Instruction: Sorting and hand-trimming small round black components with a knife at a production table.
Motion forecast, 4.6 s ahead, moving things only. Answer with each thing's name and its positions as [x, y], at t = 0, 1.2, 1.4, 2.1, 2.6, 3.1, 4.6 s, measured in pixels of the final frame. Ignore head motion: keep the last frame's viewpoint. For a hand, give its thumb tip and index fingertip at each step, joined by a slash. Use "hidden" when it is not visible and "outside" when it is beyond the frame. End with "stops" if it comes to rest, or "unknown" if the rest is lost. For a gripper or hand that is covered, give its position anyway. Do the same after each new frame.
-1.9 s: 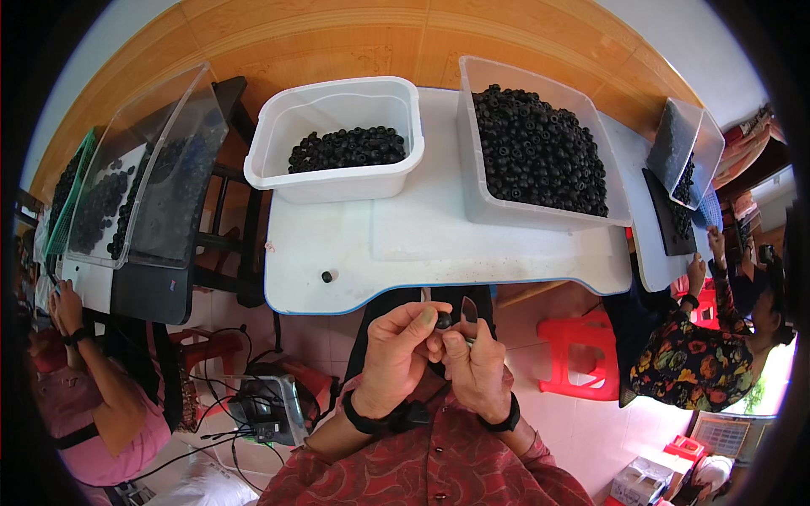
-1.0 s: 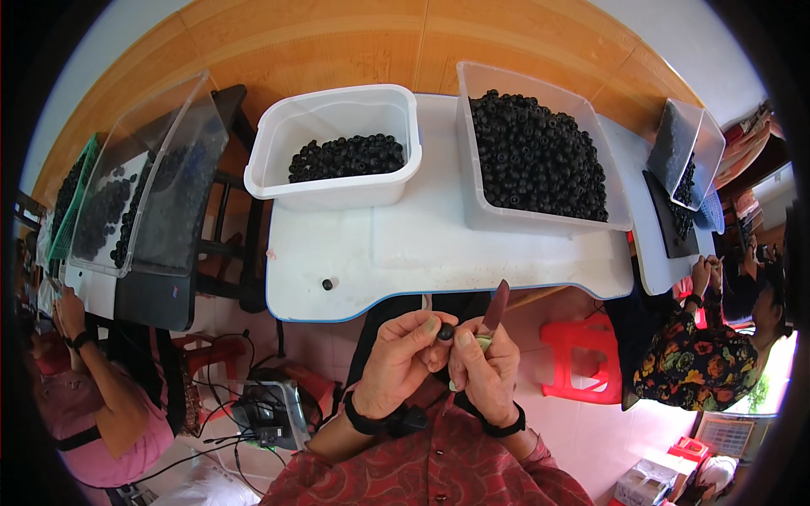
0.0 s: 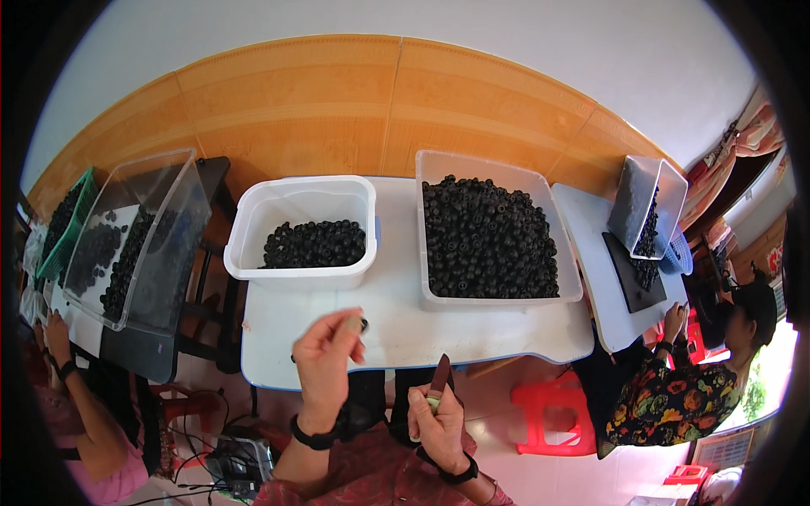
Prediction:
small knife with pale green handle: [437, 386] [460, 375] [458, 375] [451, 378] [465, 377] [472, 378] [440, 390]
small round black component: hidden hidden hidden [451, 296] [430, 365] [436, 379] [420, 389]
left hand: [353, 320]/[359, 313] [462, 270]/[462, 265] [456, 275]/[457, 268] [445, 297]/[451, 283] [425, 367]/[435, 351] [431, 384]/[440, 369] [409, 384]/[423, 377]
right hand: [415, 395]/[415, 394] [439, 382]/[439, 384] [438, 382]/[438, 384] [430, 383]/[430, 386] [442, 386]/[440, 387] [453, 387]/[446, 386] [429, 404]/[430, 400]

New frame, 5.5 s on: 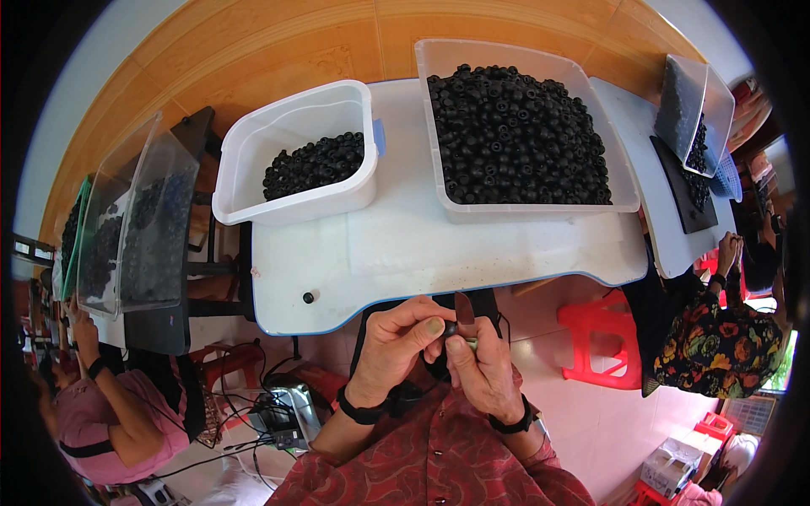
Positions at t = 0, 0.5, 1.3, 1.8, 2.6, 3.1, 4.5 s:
small knife with pale green handle: [466, 321] [469, 319] [465, 323] [461, 327] [460, 323] [465, 326] [444, 338]
right hand: [451, 341]/[458, 336] [446, 344]/[459, 333] [442, 341]/[457, 335] [443, 337]/[453, 340] [438, 339]/[450, 341] [448, 346]/[443, 341] [429, 346]/[444, 344]

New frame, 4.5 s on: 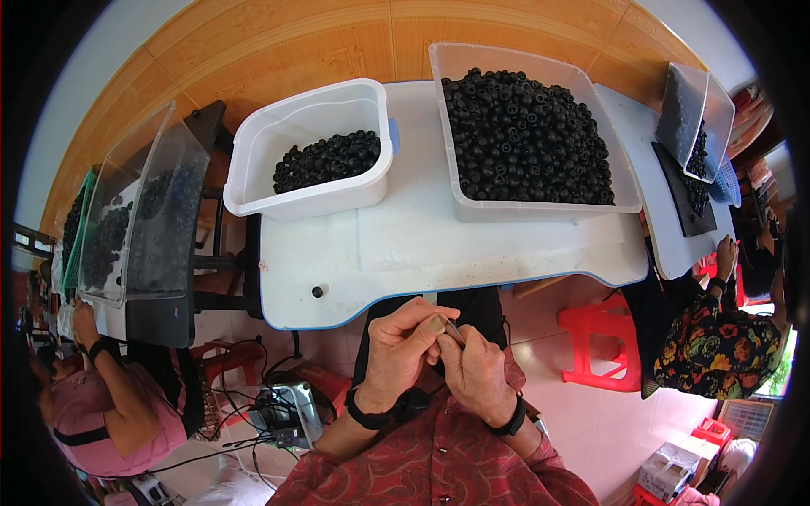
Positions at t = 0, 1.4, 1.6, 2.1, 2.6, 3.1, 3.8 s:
small knife with pale green handle: [454, 333] [501, 309] [507, 307] [515, 304] [510, 307] [502, 310] [514, 314]
small round black component: [449, 325] [375, 210] hidden hidden hidden hidden hidden
small round black component: hidden hidden hidden hidden hidden [479, 244] [476, 306]
left hand: [441, 319]/[453, 314] [365, 209]/[371, 196] [342, 155]/[333, 142] [495, 175]/[496, 181] [493, 177]/[495, 170] [469, 243]/[489, 229] [460, 303]/[476, 286]
right hand: [440, 339]/[454, 339] [476, 321]/[478, 320] [480, 320]/[482, 320] [488, 315]/[492, 314] [486, 318]/[489, 317] [477, 321]/[479, 320] [489, 326]/[487, 324]

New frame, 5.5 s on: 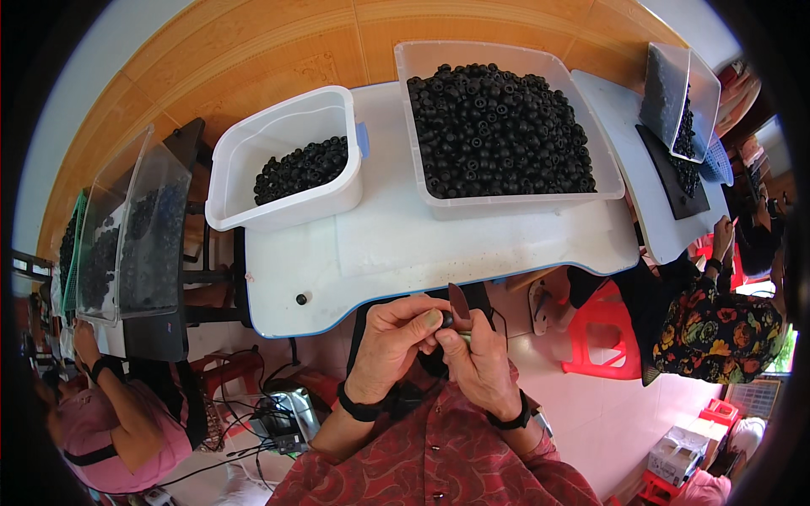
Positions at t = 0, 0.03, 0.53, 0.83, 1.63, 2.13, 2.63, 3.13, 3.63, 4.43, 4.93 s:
small knife with pale green handle: [461, 314] [461, 314] [459, 314] [454, 316] [471, 317] [486, 311] [478, 312] [459, 316] [456, 315] [449, 314] [461, 314]

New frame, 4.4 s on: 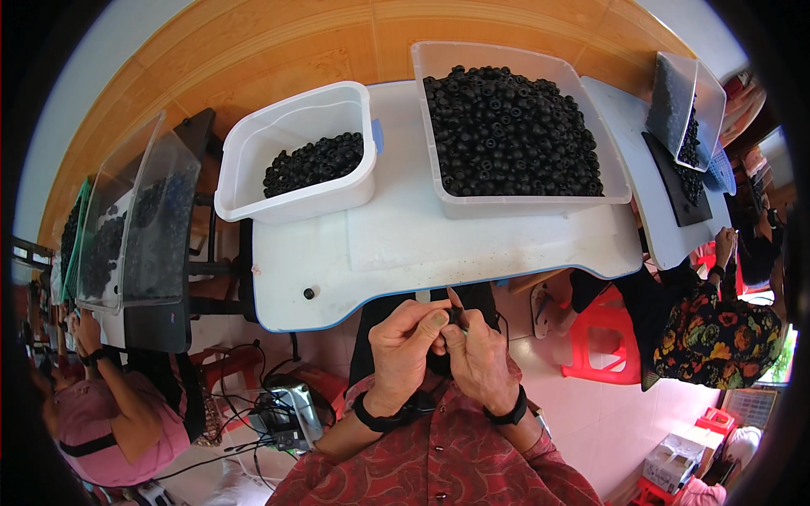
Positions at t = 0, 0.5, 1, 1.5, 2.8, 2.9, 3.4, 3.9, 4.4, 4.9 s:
small knife with pale green handle: [459, 311] [471, 312] [491, 310] [473, 317] [448, 319] [443, 320] [481, 316] [490, 314] [487, 321] [484, 324]
small round black component: [452, 316] [448, 312] [452, 322] [445, 319] [439, 318] [437, 318] [442, 322] [441, 329] [434, 336] [434, 342]
left hand: [441, 314]/[446, 303] [432, 309]/[447, 301] [437, 315]/[455, 307] [429, 310]/[450, 305] [425, 313]/[437, 306] [425, 313]/[435, 305] [425, 315]/[443, 308] [422, 321]/[446, 317] [415, 334]/[437, 320] [421, 341]/[439, 322]
right hand: [447, 324]/[457, 328] [451, 323]/[458, 327] [465, 327]/[464, 325] [451, 332]/[459, 325] [436, 328]/[446, 334] [434, 331]/[443, 336] [451, 331]/[458, 324] [461, 334]/[458, 337] [456, 342]/[454, 337] [451, 347]/[454, 336]

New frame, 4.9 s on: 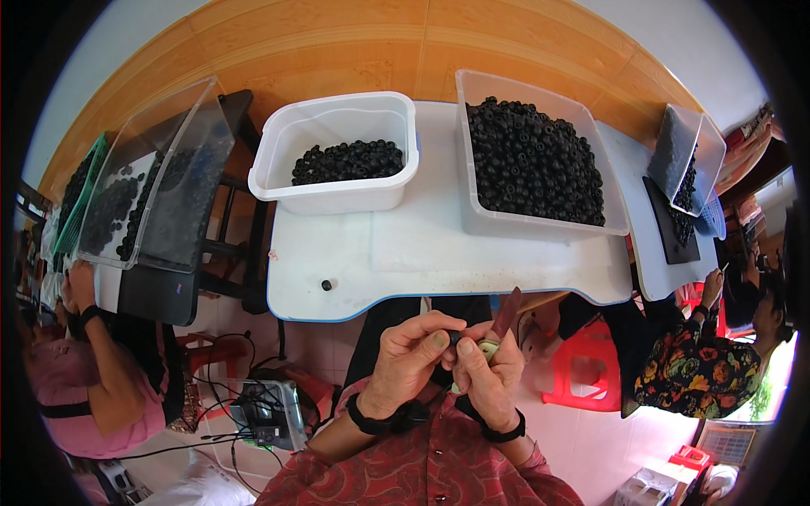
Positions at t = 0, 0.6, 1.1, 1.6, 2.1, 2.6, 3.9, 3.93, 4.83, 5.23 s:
small knife with pale green handle: [499, 325] [474, 341] [465, 336] [463, 334] [457, 333] [457, 330] [492, 327] [492, 327] [471, 329] [464, 327]
left hand: [443, 335]/[460, 319] [440, 335]/[453, 321] [439, 335]/[450, 327] [440, 336]/[449, 324] [440, 335]/[448, 324] [440, 331]/[448, 318] [438, 325]/[458, 321] stops
right hand: [468, 344]/[471, 335] [450, 353]/[458, 349] [445, 350]/[454, 347] [445, 348]/[452, 347] [444, 346]/[451, 350] [444, 340]/[451, 349] [465, 343]/[463, 341] [465, 343]/[462, 341] [452, 344]/[457, 345] [450, 342]/[456, 345]

